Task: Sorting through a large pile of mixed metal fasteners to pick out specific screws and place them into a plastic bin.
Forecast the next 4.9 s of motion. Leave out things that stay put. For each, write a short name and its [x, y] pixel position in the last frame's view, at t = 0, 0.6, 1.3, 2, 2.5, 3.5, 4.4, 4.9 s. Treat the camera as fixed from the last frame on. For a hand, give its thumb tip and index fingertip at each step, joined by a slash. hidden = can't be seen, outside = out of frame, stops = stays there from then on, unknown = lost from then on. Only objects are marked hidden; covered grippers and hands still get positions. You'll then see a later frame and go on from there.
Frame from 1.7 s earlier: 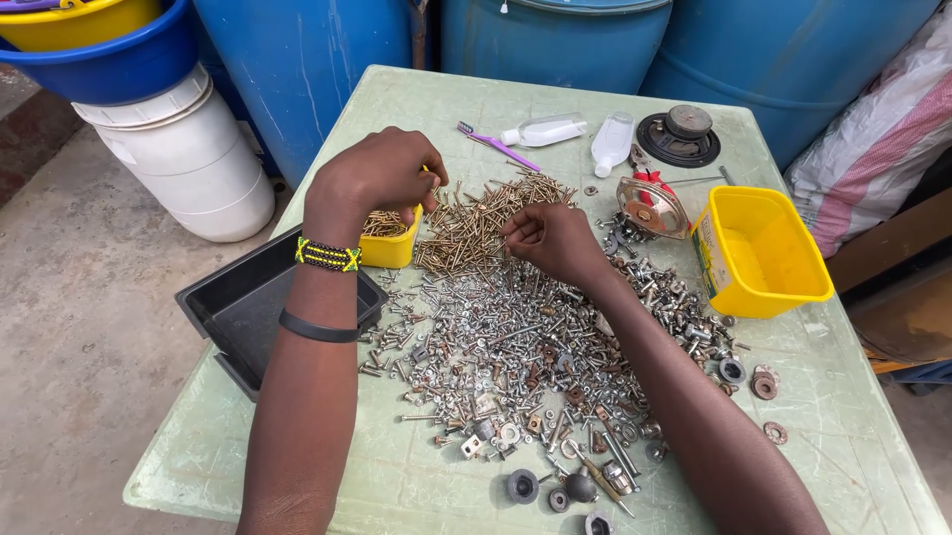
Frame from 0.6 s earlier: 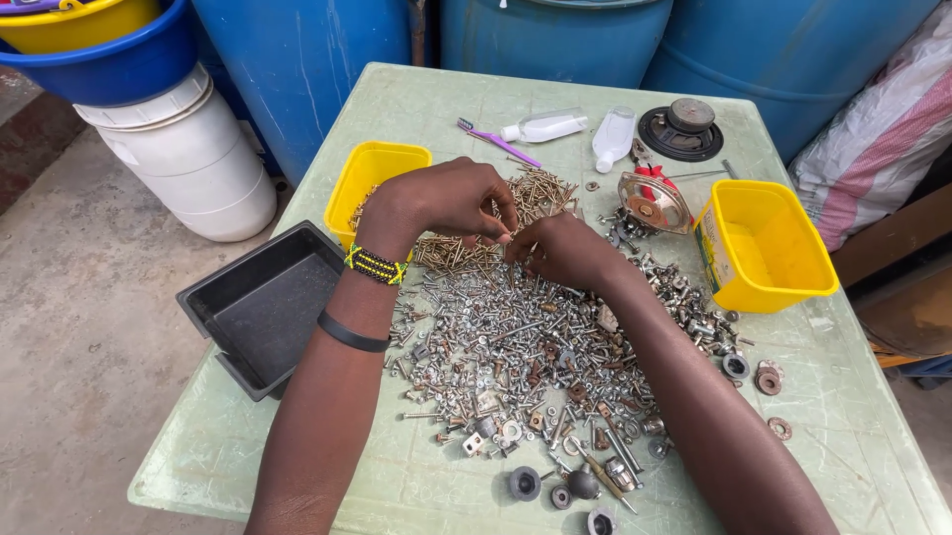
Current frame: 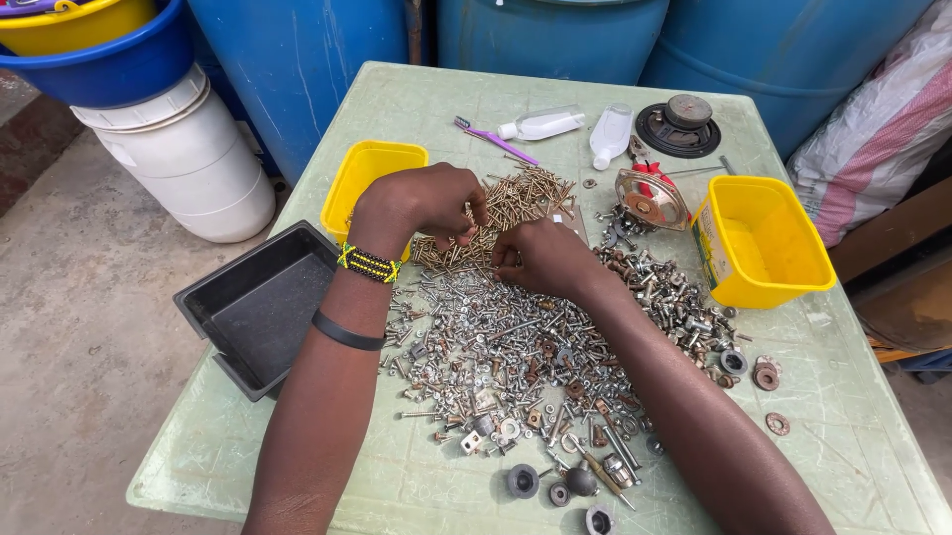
brass screw: [470, 214] [464, 215] [474, 199] [462, 153] hidden hidden hidden hidden
brass screw with wide head: hidden hidden hidden [570, 291] [551, 306] hidden [535, 185] [536, 180]
left hand: [467, 234]/[478, 227] [456, 232]/[472, 224] [474, 218]/[484, 210] [452, 155]/[438, 167] [376, 164]/[361, 148] [458, 227]/[462, 225] [414, 187]/[432, 179] [392, 137]/[406, 114]
right hand: [500, 278]/[503, 271] [498, 268]/[501, 262] [507, 220]/[501, 208] [563, 302]/[561, 276] [565, 335]/[558, 318] [500, 239]/[496, 229] [514, 203]/[515, 199] [513, 193]/[510, 183]

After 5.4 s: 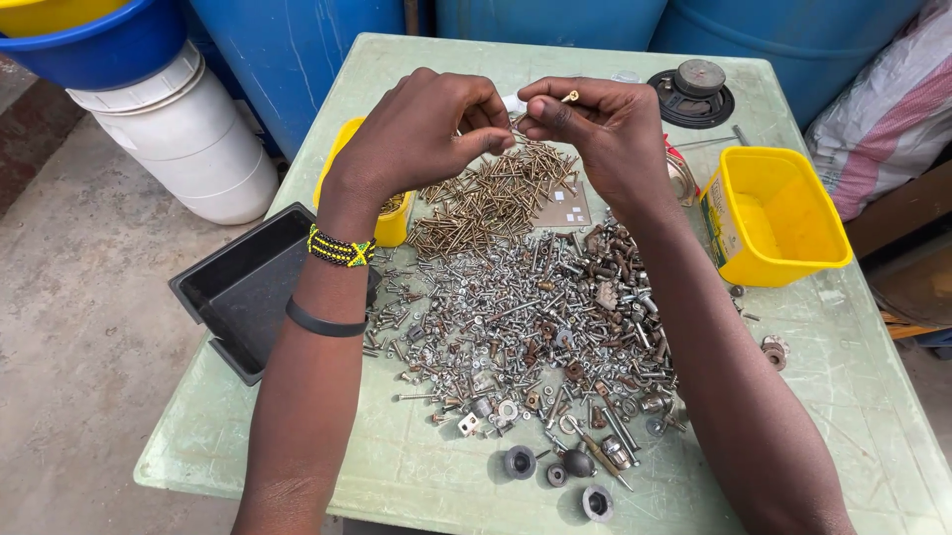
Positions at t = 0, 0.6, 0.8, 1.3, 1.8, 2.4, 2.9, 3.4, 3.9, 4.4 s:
brass screw with wide head: [570, 97] [588, 92] [573, 95] [605, 57] [550, 110] [486, 138] hidden hidden hidden hidden
brass screw: [515, 129] [396, 143] hidden hidden hidden hidden hidden hidden hidden hidden
brass screw: hidden [537, 121] [526, 128] [478, 109] hidden hidden hidden hidden hidden hidden
brass screw: hidden hidden hidden hidden hidden hidden hidden hidden [515, 158] [449, 143]
left hand: [507, 141]/[498, 136] [385, 138]/[374, 126] [427, 130]/[422, 120] [455, 127]/[441, 150] [481, 133]/[482, 76] [485, 122]/[466, 118] [464, 169]/[472, 156] [493, 196]/[486, 180] [503, 172]/[499, 182] [435, 139]/[430, 157]
right hand: [528, 106]/[523, 94] [545, 102]/[542, 88] [533, 103]/[537, 118] [567, 67]/[557, 78] [525, 131]/[515, 127] [487, 189]/[495, 152] [506, 223]/[495, 210] [529, 174]/[517, 162] [529, 168]/[527, 151] [542, 166]/[540, 149]

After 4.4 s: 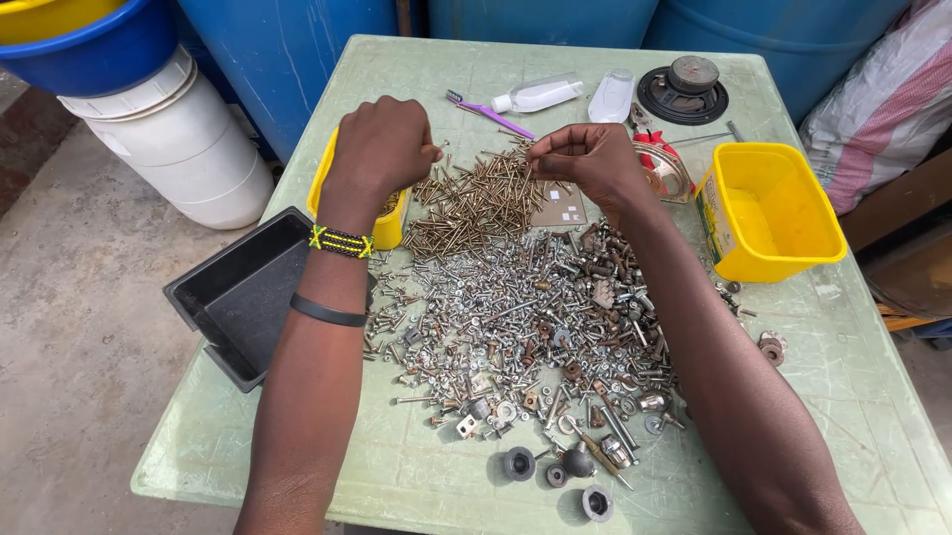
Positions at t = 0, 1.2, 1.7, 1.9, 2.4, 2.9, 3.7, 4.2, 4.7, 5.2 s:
brass screw: hidden hidden hidden [499, 151] [477, 145] hidden hidden hidden hidden hidden
brass screw: hidden hidden hidden hidden hidden hidden [512, 158] [388, 118] hidden hidden
brass screw: hidden hidden hidden hidden hidden hidden hidden [505, 185] [502, 158] [415, 131]
left hand: [427, 142]/[423, 160] [411, 125]/[395, 97] [446, 144]/[450, 139] [398, 147]/[402, 90] [457, 143]/[455, 153] [456, 172]/[466, 144] [502, 165]/[493, 162] [360, 114]/[359, 99] [494, 176]/[495, 187] [408, 134]/[406, 142]
right hand: [535, 168]/[532, 150] [498, 171]/[498, 161] [509, 154]/[508, 146] [508, 158]/[508, 146] [501, 164]/[502, 137] [510, 231]/[499, 202] [515, 164]/[512, 155] [502, 197]/[494, 186] [506, 162]/[505, 145] [508, 168]/[503, 152]

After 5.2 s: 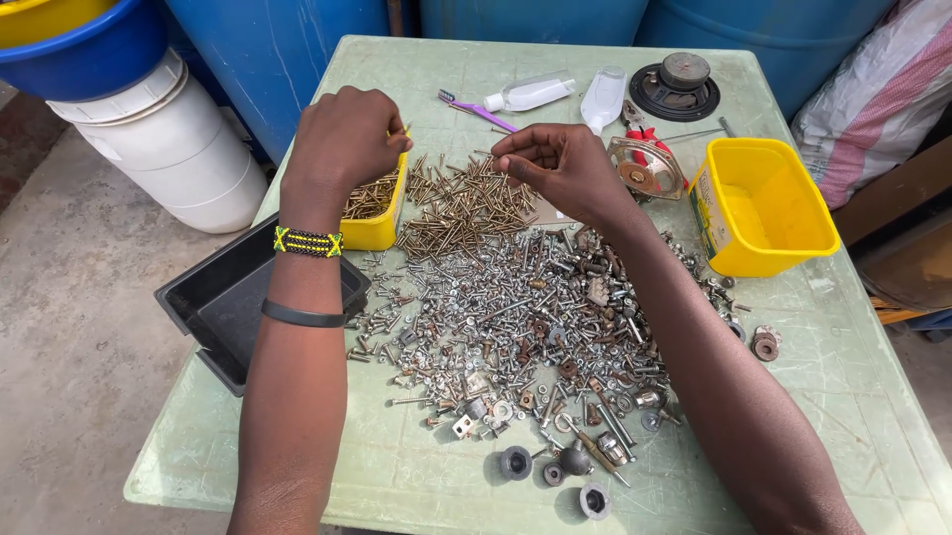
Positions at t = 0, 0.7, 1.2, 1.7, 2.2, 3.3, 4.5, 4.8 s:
brass screw: hidden hidden [488, 160] [401, 103] hidden hidden hidden hidden
brass screw: hidden hidden hidden hidden hidden [504, 143] [489, 171] [487, 177]
left hand: [399, 134]/[397, 142] [457, 172]/[465, 174] [478, 164]/[482, 161] [394, 101]/[390, 104] [431, 162]/[437, 140] [485, 139]/[482, 154] [482, 168]/[484, 173] [465, 167]/[485, 157]
right hand: [499, 166]/[494, 151] [513, 225]/[508, 219] [504, 180]/[501, 163] [496, 222]/[494, 210] [496, 222]/[491, 218] [502, 151]/[501, 145] [493, 183]/[490, 165] [500, 166]/[497, 152]

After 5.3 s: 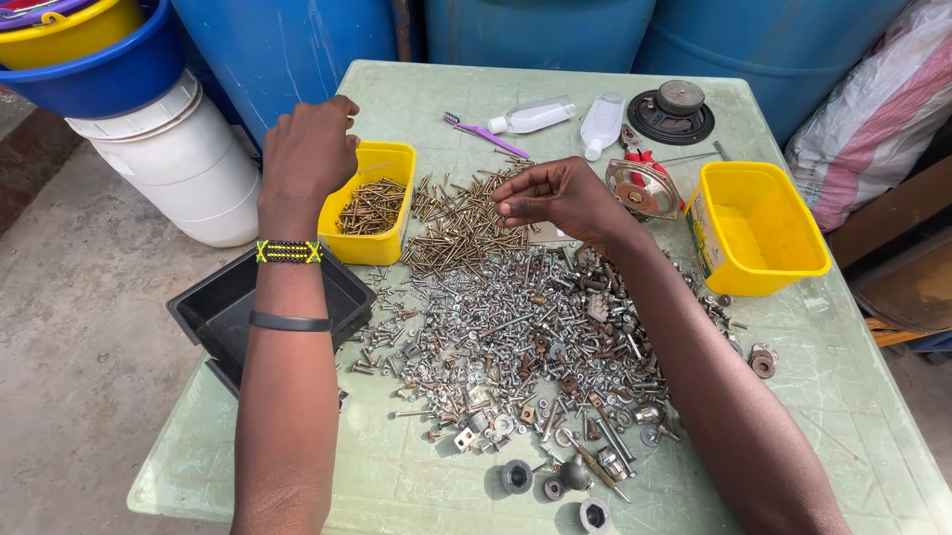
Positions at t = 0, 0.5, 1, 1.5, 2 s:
brass screw: hidden [492, 193] [402, 141] hidden hidden
brass screw: hidden hidden hidden [481, 176] [489, 157]
left hand: [352, 141]/[351, 110] [484, 196]/[487, 195] [389, 140]/[392, 144] [485, 196]/[494, 194] [479, 152]/[470, 154]
right hand: [501, 213]/[493, 197] [502, 192]/[501, 153] [497, 219]/[491, 188] [502, 188]/[505, 148] [505, 157]/[511, 146]

